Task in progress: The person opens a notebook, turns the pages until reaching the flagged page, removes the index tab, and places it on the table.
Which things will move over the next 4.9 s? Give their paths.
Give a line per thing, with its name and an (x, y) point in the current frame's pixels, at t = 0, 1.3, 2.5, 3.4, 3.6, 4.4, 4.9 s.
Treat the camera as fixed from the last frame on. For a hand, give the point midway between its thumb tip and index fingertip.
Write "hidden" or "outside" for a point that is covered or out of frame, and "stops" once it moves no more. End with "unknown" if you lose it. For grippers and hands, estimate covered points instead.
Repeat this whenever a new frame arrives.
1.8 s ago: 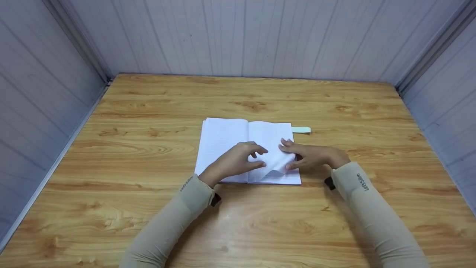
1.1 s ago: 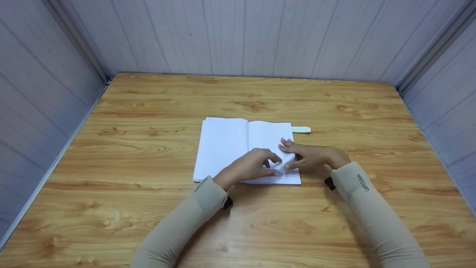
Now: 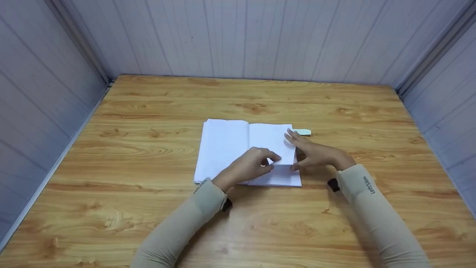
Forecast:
left hand: (275, 162) (231, 137) (225, 152) (216, 164) (215, 164) unknown
right hand: (285, 150) (284, 157) (284, 162) unknown

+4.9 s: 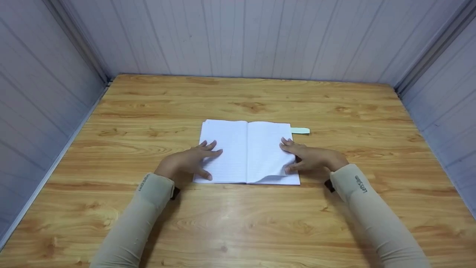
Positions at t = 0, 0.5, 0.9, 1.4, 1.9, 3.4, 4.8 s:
left hand: (214, 163) (216, 163) (220, 159) (251, 157) (272, 166) (275, 166) (244, 134)
right hand: (280, 155) (280, 155) (280, 154) (280, 154) (280, 154) (280, 155) (288, 137)

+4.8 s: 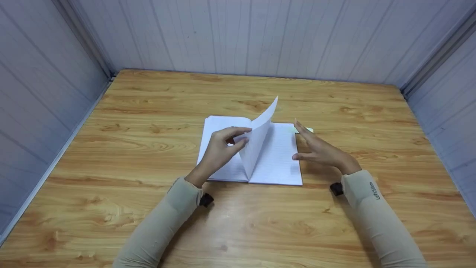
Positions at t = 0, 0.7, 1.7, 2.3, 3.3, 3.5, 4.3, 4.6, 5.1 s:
left hand: (247, 133) (233, 135) (224, 158) (219, 162) unknown
right hand: (291, 137) (289, 141) (285, 156) (285, 158) (286, 147) (287, 141) (294, 122) (295, 125) (294, 128)

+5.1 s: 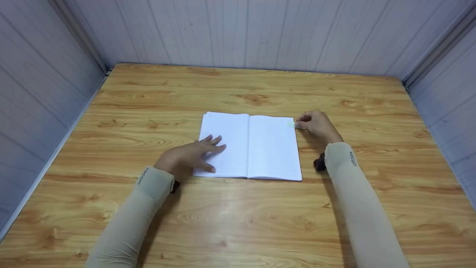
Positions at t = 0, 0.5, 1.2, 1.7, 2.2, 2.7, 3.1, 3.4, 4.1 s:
pale green index tab: (297, 125) (296, 126) (295, 124) (299, 122) (307, 123) (311, 125) stops
right hand: (294, 122) (294, 124) (294, 122) (299, 119) (306, 119) stops

